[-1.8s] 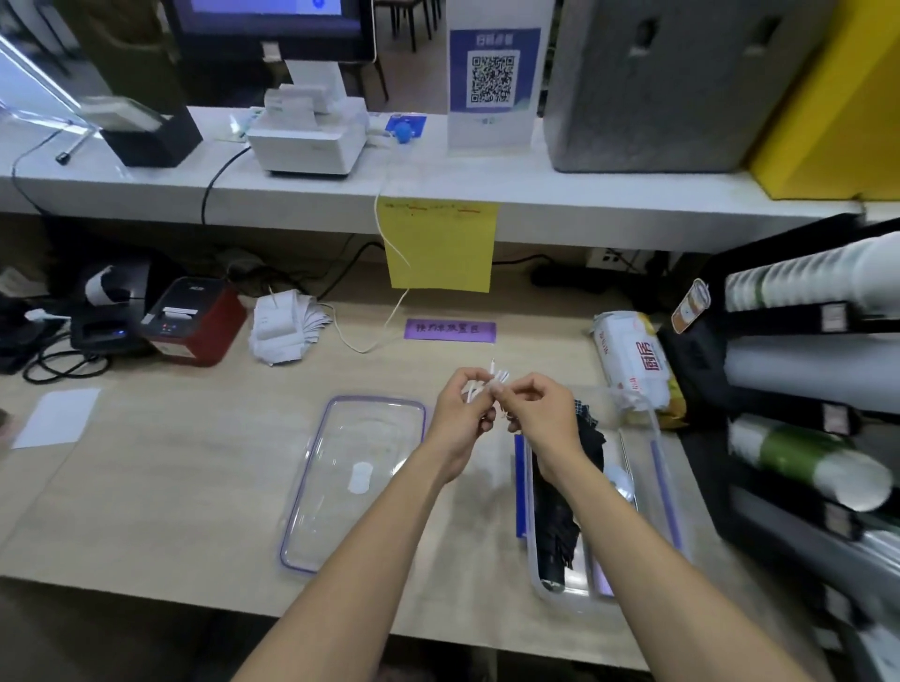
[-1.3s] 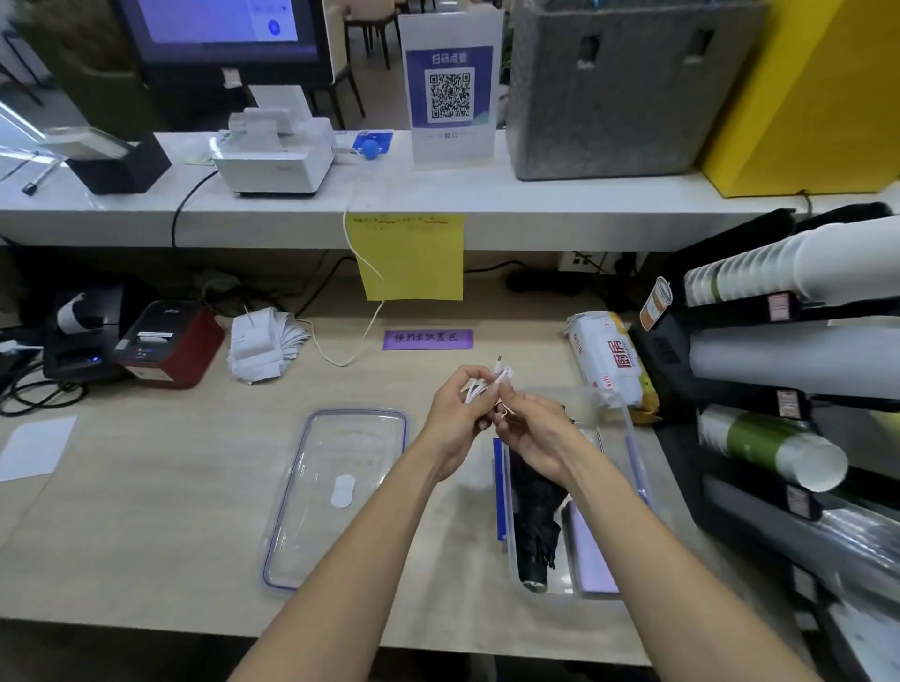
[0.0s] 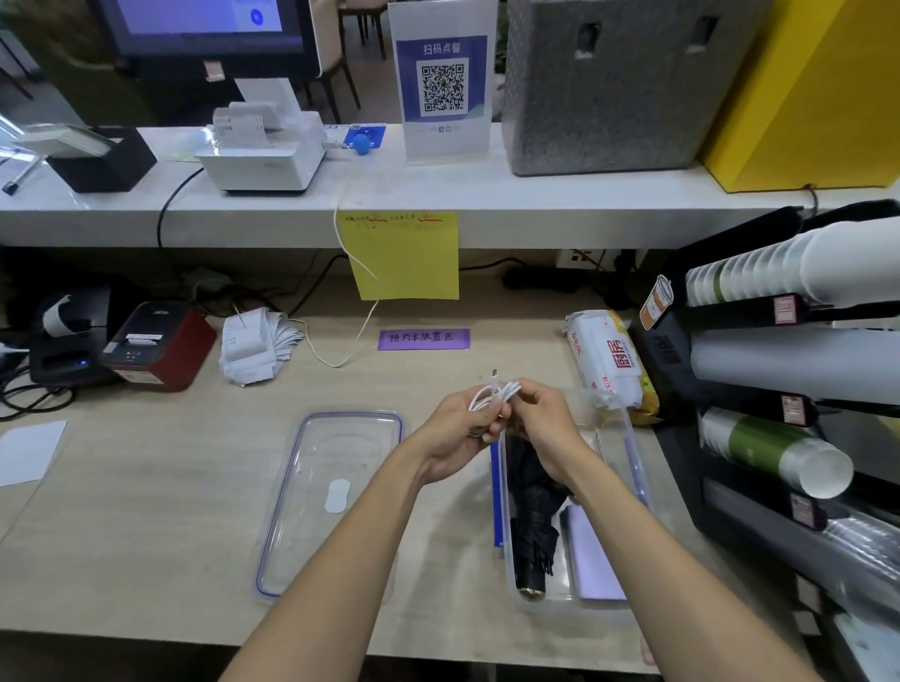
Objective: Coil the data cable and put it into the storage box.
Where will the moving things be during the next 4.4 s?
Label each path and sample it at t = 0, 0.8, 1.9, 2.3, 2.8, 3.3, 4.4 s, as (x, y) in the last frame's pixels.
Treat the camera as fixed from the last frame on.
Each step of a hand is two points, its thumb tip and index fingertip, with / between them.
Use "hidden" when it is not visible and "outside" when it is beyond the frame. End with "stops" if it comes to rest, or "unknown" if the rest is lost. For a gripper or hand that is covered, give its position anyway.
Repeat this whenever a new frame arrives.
white data cable: (491, 398) (477, 403) (481, 385) (493, 385) (481, 390) (477, 385) (488, 396)
left hand: (505, 400)/(516, 398) (476, 382)/(502, 386) (470, 370)/(470, 389) (489, 384)/(496, 391) (496, 394)/(495, 374) (478, 383)/(484, 368) (495, 400)/(502, 386)
right hand: (502, 399)/(488, 399) (496, 393)/(479, 395) (482, 379)/(477, 390) (486, 387)/(493, 391) (494, 385)/(498, 386) (500, 361)/(487, 381) (500, 395)/(495, 389)

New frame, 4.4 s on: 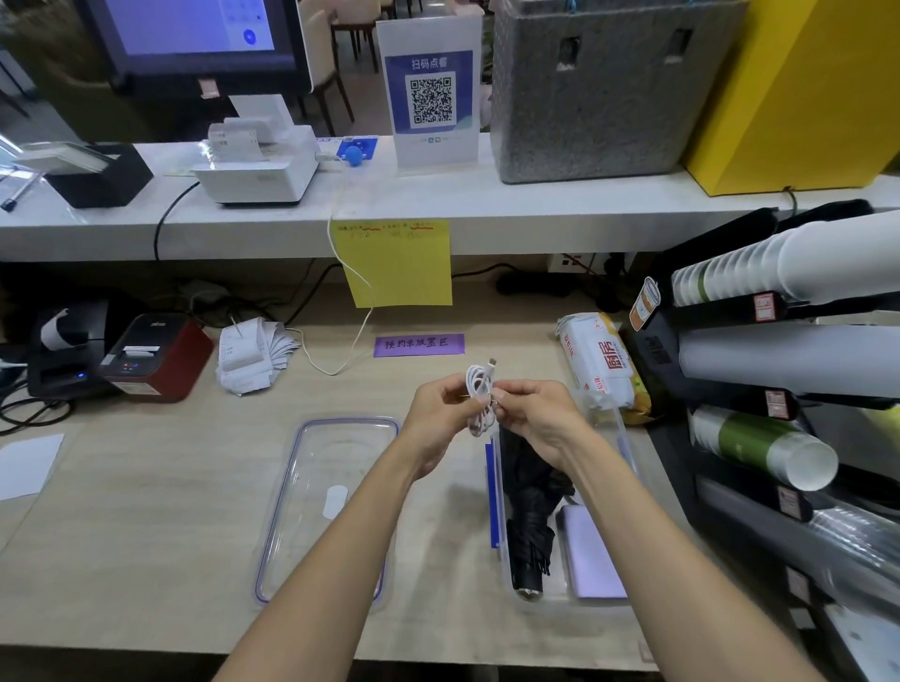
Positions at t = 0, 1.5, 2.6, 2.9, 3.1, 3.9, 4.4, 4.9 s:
white data cable: (481, 398) (518, 404) (551, 420) (561, 425) (572, 428) (600, 443) (578, 428) (569, 432)
left hand: (488, 401)/(494, 388) (522, 417)/(524, 404) (563, 421)/(561, 408) (570, 424)/(572, 414) (583, 423)/(581, 419) (575, 436)/(532, 372) (526, 432)/(526, 387) (526, 433)/(527, 388)
right hand: (493, 397)/(487, 391) (519, 415)/(515, 420) (574, 422)/(565, 433) (571, 420)/(563, 413) (574, 431)/(572, 417) (601, 453)/(608, 457) (583, 440)/(583, 448) (583, 444)/(579, 441)

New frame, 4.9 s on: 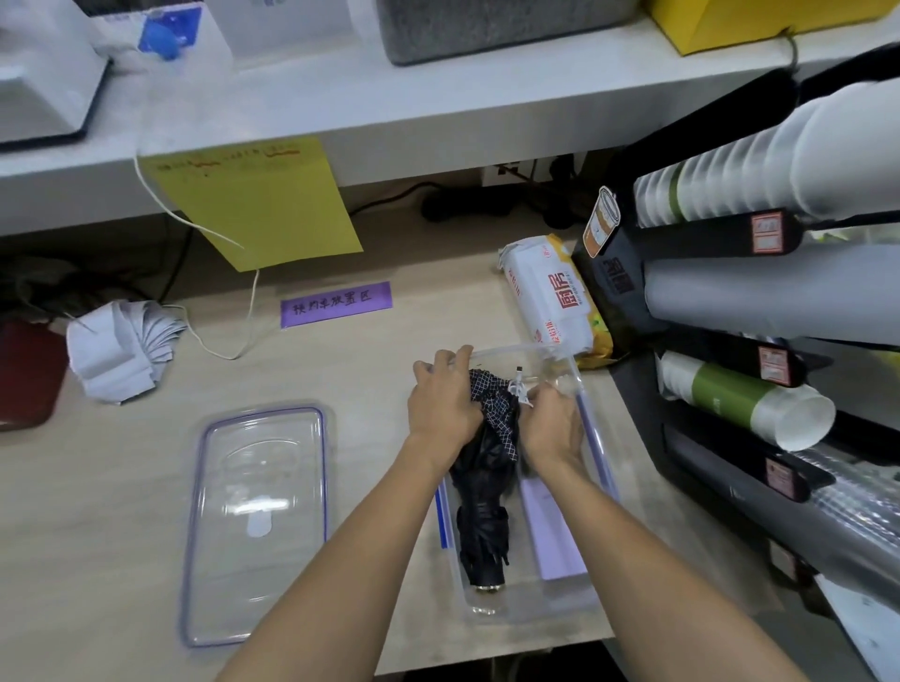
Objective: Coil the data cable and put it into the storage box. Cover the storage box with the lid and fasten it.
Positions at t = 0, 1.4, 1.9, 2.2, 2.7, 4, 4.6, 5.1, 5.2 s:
clear lid with blue rim: (257, 522) (264, 520) (270, 516) (276, 497) (360, 432) (519, 461) (515, 461) (454, 471) (453, 473)
clear storage box with blue latches: (522, 481) (522, 481) (522, 481) (522, 481) (522, 481) (528, 496) (524, 496) (458, 503) (457, 504)
left hand: (470, 404)/(466, 350) (193, 569)/(148, 552) (157, 571)/(189, 580) (149, 521)/(210, 523) (284, 460)/(310, 452) (456, 480)/(442, 461) (451, 481)/(442, 460) (378, 479)/(378, 480) (376, 479)/(378, 481)
right hand: (537, 405)/(534, 400) (296, 519)/(294, 502) (260, 545)/(270, 518) (204, 479)/(254, 508) (327, 417)/(337, 421) (593, 442)/(597, 434) (585, 442)/(579, 429) (515, 450)/(528, 457) (516, 454)/(528, 457)

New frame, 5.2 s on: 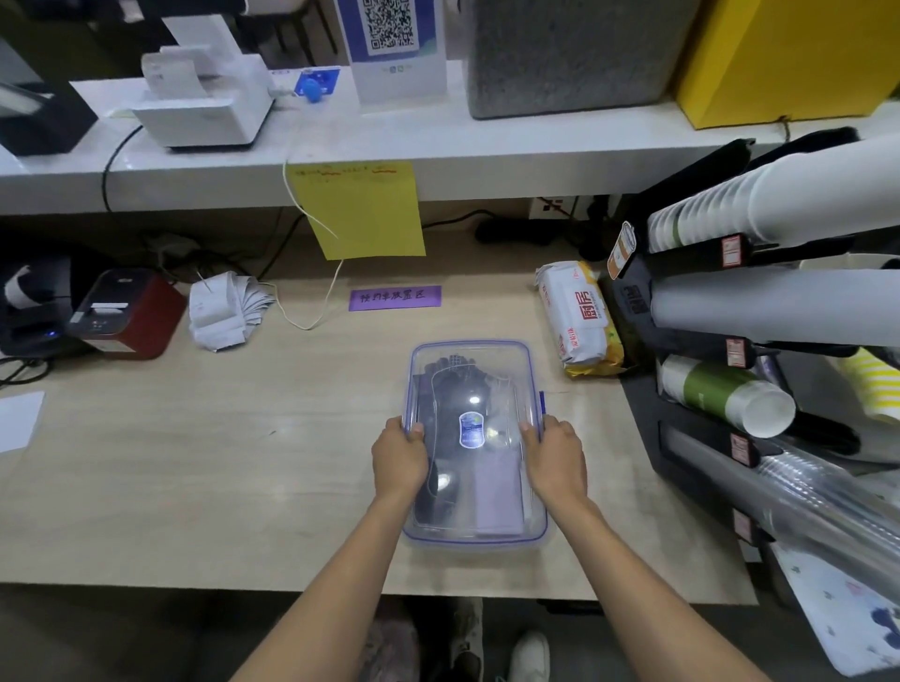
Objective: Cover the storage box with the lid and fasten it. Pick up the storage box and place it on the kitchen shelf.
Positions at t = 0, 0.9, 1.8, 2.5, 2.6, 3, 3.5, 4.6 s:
clear lid with blue rim: (474, 439) (474, 439) (472, 438) (449, 417) (447, 415) (446, 414) (433, 400) (193, 491)
clear storage box with blue latches: (475, 456) (474, 456) (473, 455) (447, 431) (445, 429) (445, 428) (432, 415) (232, 531)
left hand: (414, 423)/(413, 429) (418, 422)/(406, 426) (411, 426)/(406, 430) (358, 376)/(356, 369) (357, 378)/(373, 383) (355, 379)/(385, 396) (346, 375)/(370, 384) outside/(77, 594)
right hand: (529, 421)/(538, 430) (530, 419)/(542, 432) (534, 430)/(541, 424) (475, 358)/(458, 343) (467, 356)/(461, 339) (560, 382)/(551, 387) (525, 367)/(498, 376) (316, 363)/(303, 357)

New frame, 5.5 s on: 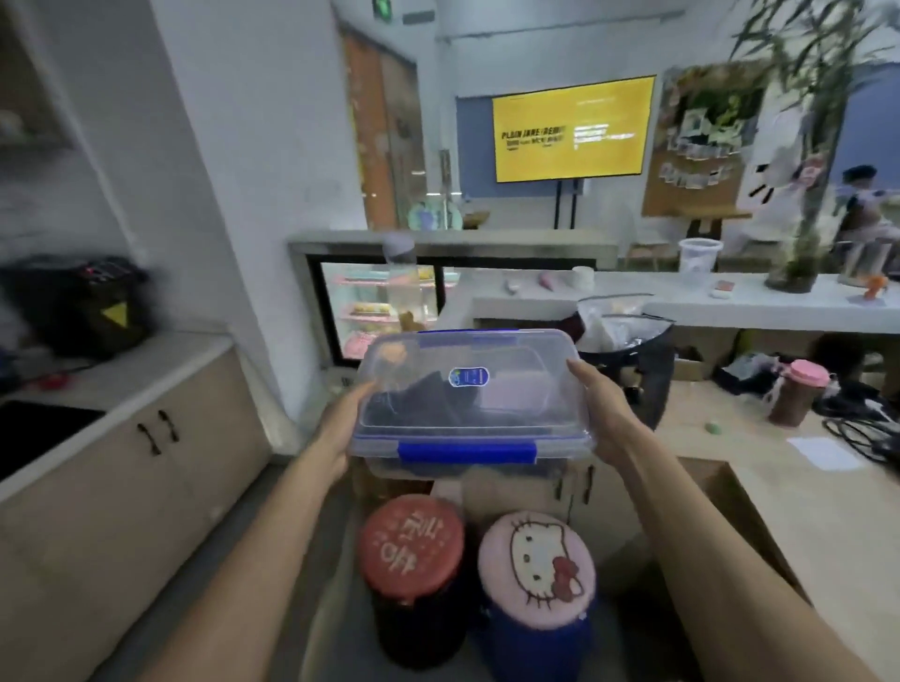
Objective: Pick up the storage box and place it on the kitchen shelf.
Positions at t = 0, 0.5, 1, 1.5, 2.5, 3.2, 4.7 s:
clear lid with blue rim: (470, 382) (170, 365) outside outside outside outside outside
clear storage box with blue latches: (471, 415) (179, 396) outside outside outside outside outside
left hand: (381, 383)/(396, 398) (52, 389)/(84, 404) outside outside outside outside outside
right hand: (568, 363)/(552, 371) (266, 327)/(254, 342) (50, 282)/(46, 294) outside outside outside outside

